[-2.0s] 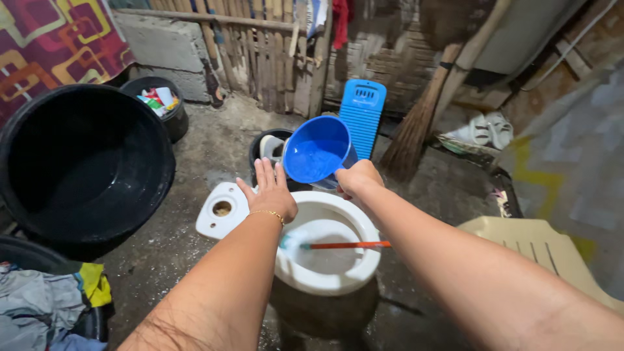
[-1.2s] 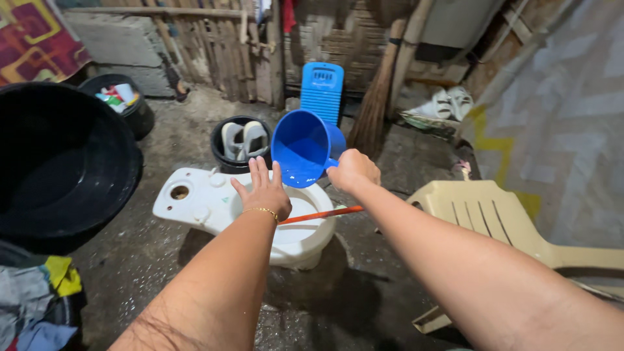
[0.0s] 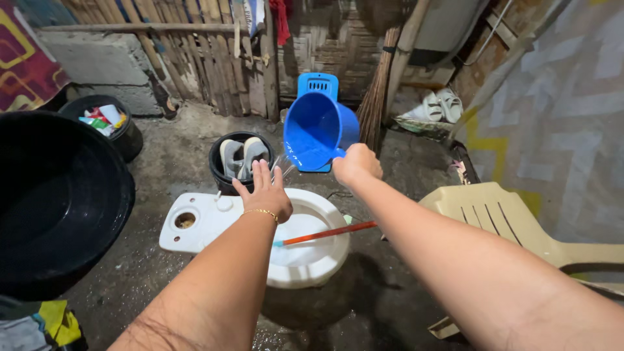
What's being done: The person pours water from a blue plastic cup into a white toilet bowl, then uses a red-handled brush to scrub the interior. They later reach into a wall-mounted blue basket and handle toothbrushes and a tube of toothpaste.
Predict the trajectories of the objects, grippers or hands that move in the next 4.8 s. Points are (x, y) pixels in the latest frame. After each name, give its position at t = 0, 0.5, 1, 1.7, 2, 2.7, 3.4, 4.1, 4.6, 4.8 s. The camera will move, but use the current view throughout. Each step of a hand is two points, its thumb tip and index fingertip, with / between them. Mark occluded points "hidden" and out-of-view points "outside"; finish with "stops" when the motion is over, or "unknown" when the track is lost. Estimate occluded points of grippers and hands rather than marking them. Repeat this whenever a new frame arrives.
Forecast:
blue plastic cup with handle: (319, 132) (333, 134) (250, 125) (214, 116) (206, 122) (169, 144) (129, 135) (183, 120) (183, 108) (197, 106)
left hand: (278, 199)/(275, 167) (291, 190)/(285, 159) (250, 167)/(252, 171) (218, 151)/(211, 158) (246, 147)/(251, 161) (162, 186)/(160, 178) (151, 175)/(160, 181) (184, 182)/(166, 166) (210, 194)/(201, 157) (236, 188)/(224, 147)
right hand: (338, 158)/(348, 158) (355, 163)/(362, 164) (284, 154)/(294, 160) (241, 148)/(249, 155) (244, 132)/(240, 158) (224, 165)/(218, 167) (161, 157)/(162, 170) (200, 156)/(206, 154) (217, 147)/(226, 138) (240, 149)/(245, 134)

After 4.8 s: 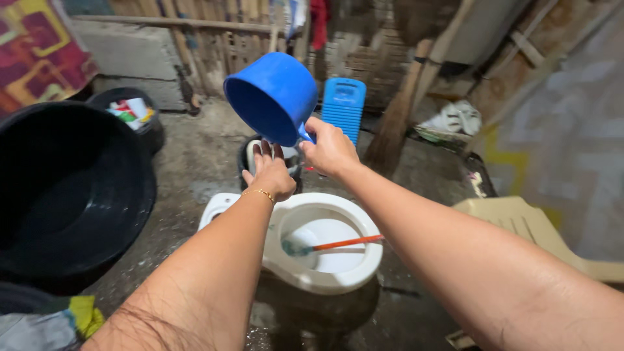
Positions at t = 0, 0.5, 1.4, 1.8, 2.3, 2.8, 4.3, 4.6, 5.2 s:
blue plastic cup with handle: (272, 98) (382, 135) outside outside outside outside hidden hidden hidden
left hand: (284, 183)/(273, 142) (332, 196)/(321, 157) (521, 277)/(524, 222) outside outside (589, 254)/(593, 201) (394, 112)/(370, 75) (356, 104)/(329, 72) (307, 76)/(273, 51)
right hand: (301, 143)/(305, 129) (384, 172)/(392, 165) (576, 321)/(574, 337) outside outside (614, 277)/outside (416, 117)/(436, 74) (385, 107)/(401, 62) (344, 75)/(358, 30)

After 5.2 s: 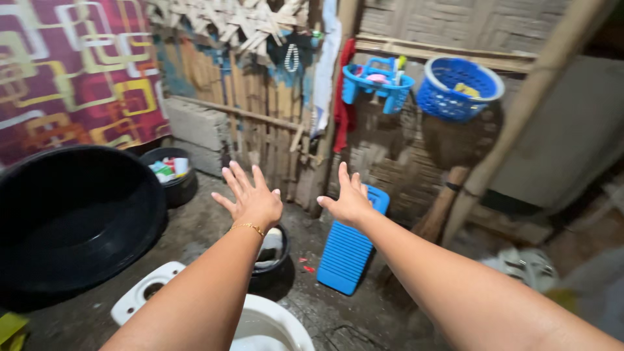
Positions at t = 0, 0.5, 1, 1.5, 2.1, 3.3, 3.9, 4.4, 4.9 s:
left hand: (275, 196)/(250, 167) (262, 197)/(227, 173) (242, 209)/(205, 193) (234, 216)/(196, 202) (239, 213)/(201, 206) (258, 193)/(225, 187) (293, 162)/(265, 158) (303, 171)/(277, 168) (300, 176)/(273, 173)
right hand: (320, 202)/(345, 164) (300, 190)/(313, 152) (285, 196)/(290, 160) (275, 196)/(276, 159) (270, 194)/(264, 160) (295, 176)/(293, 143) (320, 150)/(312, 122) (320, 156)/(308, 126) (314, 160)/(301, 128)

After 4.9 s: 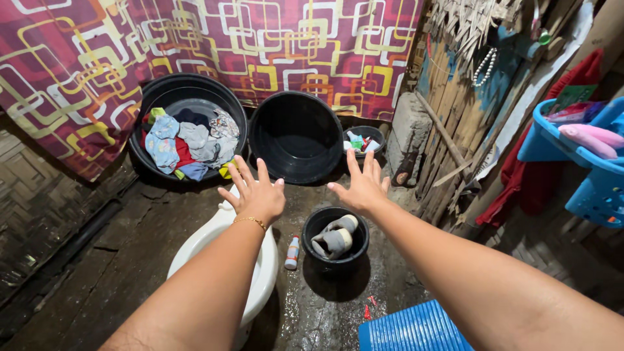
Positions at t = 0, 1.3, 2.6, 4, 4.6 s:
red-handled toilet brush: (231, 287) (231, 287) (231, 287) (231, 287) (230, 309)
left hand: (281, 182)/(258, 159) (265, 186)/(240, 160) (264, 251)/(232, 209) outside/(164, 326) (218, 339)/(221, 342)
right hand: (330, 188)/(352, 148) (317, 188)/(338, 149) (313, 237)/(330, 187) (225, 314)/(237, 263) (261, 322)/(269, 287)

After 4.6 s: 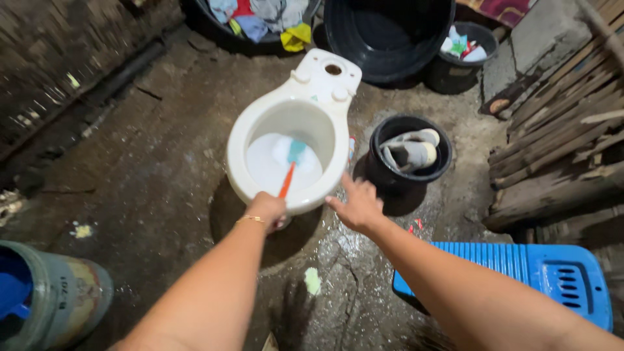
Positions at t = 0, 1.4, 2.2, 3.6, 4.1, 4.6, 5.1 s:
red-handled toilet brush: (287, 182) (315, 165) (314, 169) (310, 160) (290, 176) (286, 206) (302, 205)
left hand: (282, 204)/(284, 208) (284, 169)/(264, 143) unknown
right hand: (329, 203)/(342, 174) (329, 181)/(334, 185) (326, 169)/(329, 168) (328, 171)/(331, 179) (315, 192)/(317, 191) (319, 221)/(324, 221) (320, 218)/(318, 222)

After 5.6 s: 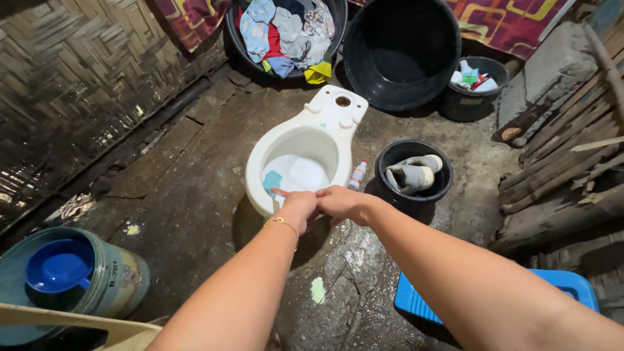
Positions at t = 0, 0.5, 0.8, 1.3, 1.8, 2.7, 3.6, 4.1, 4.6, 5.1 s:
red-handled toilet brush: (286, 194) (289, 187) (308, 182) (302, 178) (311, 181) (292, 185) (338, 191) (333, 185) (326, 184) (327, 184)
left hand: (314, 198)/(318, 203) (310, 194)/(307, 196) (317, 199)/(317, 198) (298, 182)/(291, 186) (303, 199)/(305, 187) (303, 210)/(293, 204) (320, 187)/(310, 170) (300, 184)/(288, 168) (292, 183)/(278, 168) (291, 185)/(278, 167)
right hand: (314, 205)/(308, 208) (344, 195)/(342, 188) (357, 201)/(362, 175) (361, 189)/(366, 177) (366, 194)/(373, 191) (372, 199)/(377, 195) (361, 210)/(366, 207) (353, 203)/(360, 204) (342, 205)/(352, 207) (343, 200)/(354, 204)

